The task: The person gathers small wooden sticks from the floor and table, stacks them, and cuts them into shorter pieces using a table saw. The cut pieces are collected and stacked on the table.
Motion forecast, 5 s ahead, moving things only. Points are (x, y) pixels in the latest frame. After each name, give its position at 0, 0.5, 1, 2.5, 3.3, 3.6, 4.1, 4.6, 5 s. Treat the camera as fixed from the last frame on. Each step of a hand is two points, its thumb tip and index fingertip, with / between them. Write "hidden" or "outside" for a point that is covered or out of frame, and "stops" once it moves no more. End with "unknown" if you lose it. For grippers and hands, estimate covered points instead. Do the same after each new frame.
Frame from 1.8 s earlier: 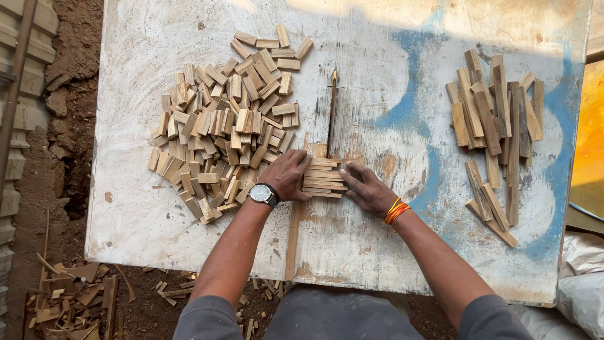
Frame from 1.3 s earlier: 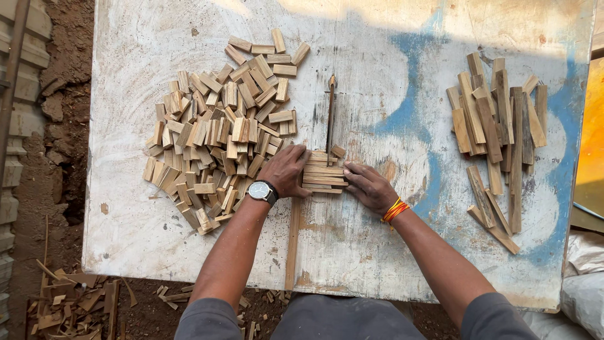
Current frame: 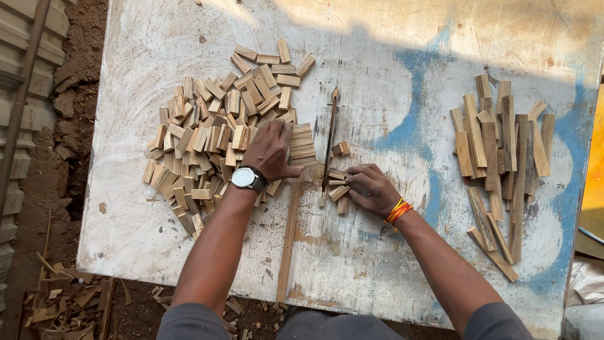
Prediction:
stack of short wooden sticks: (301, 144) (215, 283) (216, 284) hidden hidden hidden hidden hidden hidden
small wooden offcuts: (339, 186) (347, 206) (330, 242) hidden hidden hidden hidden hidden hidden
bundle of wooden sticks: hidden hidden hidden (446, 129) (433, 130) (402, 169) (398, 221) (394, 242) (388, 240)
small bunch of wooden sticks: hidden hidden hidden hidden hidden hidden (470, 167) (445, 134) (434, 117)
left hand: (301, 172)/(286, 128) (232, 297)/(194, 282) (234, 298)/(198, 284) (420, 272)/(411, 253) (434, 158)/(415, 141) (415, 197)/(394, 176) (403, 248)/(383, 231) (403, 268)/(382, 251) (405, 260)/(380, 250)
right hand: (351, 192)/(349, 180) (375, 149)/(376, 139) (336, 237)/(330, 228) (465, 206)/(491, 186) (442, 185)/(469, 142) (452, 191)/(466, 166) (453, 184)/(466, 165) (435, 156)/(449, 138) (413, 129)/(438, 114)

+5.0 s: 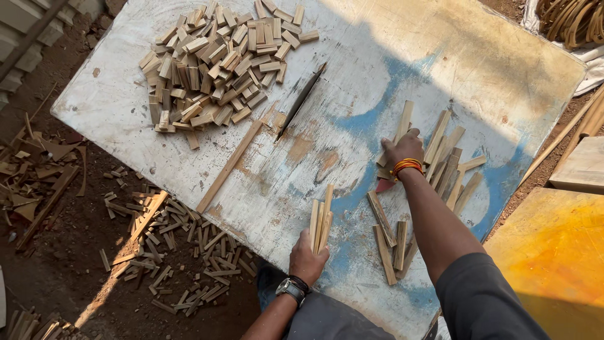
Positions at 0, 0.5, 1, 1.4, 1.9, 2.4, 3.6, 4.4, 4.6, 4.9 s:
bundle of wooden sticks: (321, 223) (324, 223) (326, 216) (331, 226) (331, 226) (327, 220) (307, 243) (283, 222) (310, 231) (304, 226)
small bunch of wooden sticks: (400, 130) (334, 217) (336, 217) (339, 228) (339, 229) (339, 219) (340, 229) stops
left hand: (327, 247)/(311, 231) (325, 244)/(317, 235) (322, 240)/(311, 222) (312, 233)/(309, 214) (323, 258)/(318, 230) (323, 220)/(304, 202) (306, 232)/(294, 219) (284, 229)/(281, 210) (305, 238)/(307, 217) (302, 239)/(297, 219)
right hand: (383, 138)/(409, 135) (331, 232)/(341, 213) (324, 234)/(347, 207) (336, 235)/(350, 213) (332, 270)/(328, 255) (333, 240)/(333, 217) (336, 236)/(339, 232) (335, 252)/(324, 243) (326, 240)/(317, 233) (318, 226)/(325, 209)

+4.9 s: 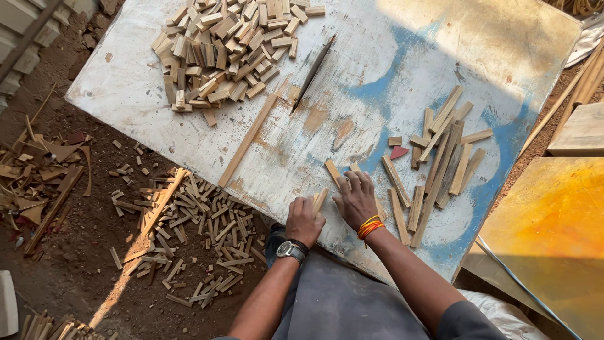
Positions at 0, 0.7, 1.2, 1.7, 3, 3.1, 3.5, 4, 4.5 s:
bundle of wooden sticks: (319, 201) (328, 221) (332, 225) (335, 226) (356, 226) stops
small bunch of wooden sticks: (361, 191) (361, 191) (342, 203) (352, 208) (370, 207) (370, 206) (370, 202) stops
left hand: (318, 215)/(311, 196) (324, 212)/(302, 190) (327, 213)/(308, 196) (329, 213)/(307, 197) (346, 226)/(344, 214) (344, 226)/(343, 213) (348, 225)/(349, 212) (358, 215)/(352, 216) (363, 229)/(352, 219)
right hand: (333, 200)/(339, 183) (337, 226)/(332, 213) (343, 217)/(347, 204) (357, 207)/(351, 193) (359, 219)/(345, 204) (363, 218)/(350, 203) (365, 209)/(353, 195) (366, 200)/(348, 202) (368, 197)/(356, 196)

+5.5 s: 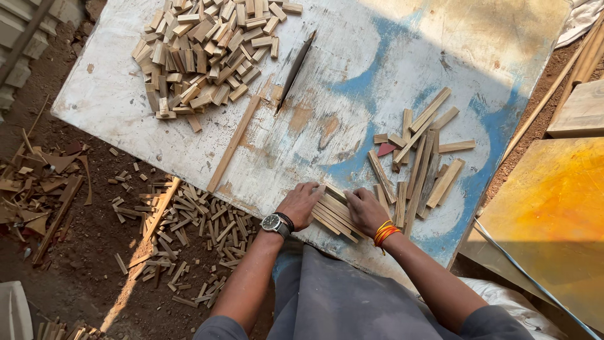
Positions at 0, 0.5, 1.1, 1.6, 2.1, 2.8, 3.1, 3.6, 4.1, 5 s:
bundle of wooden sticks: (337, 213) (326, 209) (241, 154) (251, 159) (248, 157) (251, 159) (250, 159) (251, 159) (246, 155) (268, 111)
left hand: (310, 211)/(322, 185) (305, 218)/(300, 191) (248, 191)/(241, 149) (251, 182)/(267, 148) (249, 182)/(267, 151) (248, 181)/(268, 151) (248, 179)/(267, 150) (248, 179)/(266, 150) (247, 183)/(263, 150) (265, 148)/(277, 118)
right hand: (347, 205)/(344, 190) (332, 230)/(342, 192) (266, 185)/(272, 151) (286, 189)/(322, 173) (281, 193)/(304, 168) (288, 194)/(310, 182) (290, 199)/(308, 179) (284, 193)/(304, 174) (282, 195)/(291, 171) (298, 160)/(313, 139)

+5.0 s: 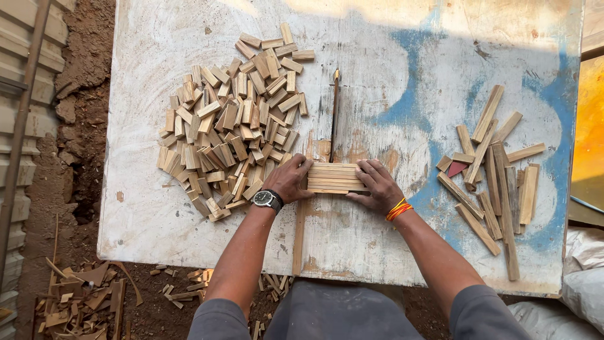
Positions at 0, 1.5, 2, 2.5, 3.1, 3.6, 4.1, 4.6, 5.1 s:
bundle of wooden sticks: (335, 178) (350, 142) (342, 213) (341, 209) (321, 208) (319, 211) (327, 187) (328, 172) (328, 162)
left hand: (311, 195)/(311, 160) (315, 153)/(309, 117) (290, 194)/(267, 177) (333, 221)/(322, 216) (292, 254)/(286, 245) (310, 225)/(310, 195) (311, 203)/(311, 171) (313, 188)/(313, 154) (314, 178)/(315, 145)
right hand: (349, 194)/(357, 168) (349, 159)/(359, 134) (345, 228)/(353, 208) (346, 225)/(350, 203) (326, 225)/(330, 205) (322, 228)/(326, 208) (347, 205)/(346, 186) (350, 188)/(349, 171) (350, 179)/(348, 162)

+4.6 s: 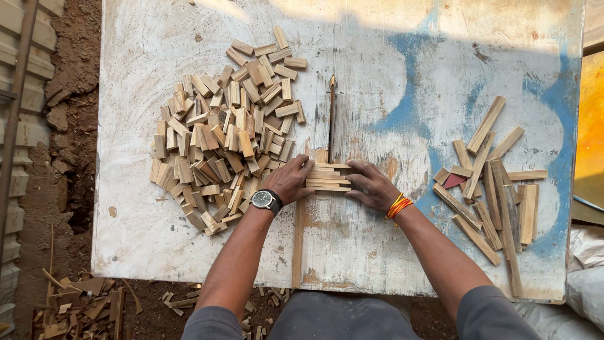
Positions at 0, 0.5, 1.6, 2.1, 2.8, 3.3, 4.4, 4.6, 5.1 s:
bundle of wooden sticks: (327, 178) (326, 168) (261, 198) hidden hidden hidden hidden hidden hidden
handful of wooden offcuts: hidden hidden (335, 236) (330, 256) (318, 257) (259, 255) hidden hidden hidden
left hand: (311, 194)/(311, 160) (312, 184)/(312, 151) (267, 211)/(242, 188) (326, 270)/(323, 223) (328, 266)/(311, 244) (268, 255)/(252, 247) (242, 311)/(253, 308) (277, 297)/(276, 293) (414, 224)/(425, 207)
right hand: (349, 194)/(347, 177) (348, 185)/(347, 168) (348, 244)/(344, 232) (341, 264)/(340, 253) (373, 262)/(375, 244) (373, 248)/(375, 229) (382, 224)/(377, 209) (416, 238)/(416, 223) (470, 229)/(488, 210)

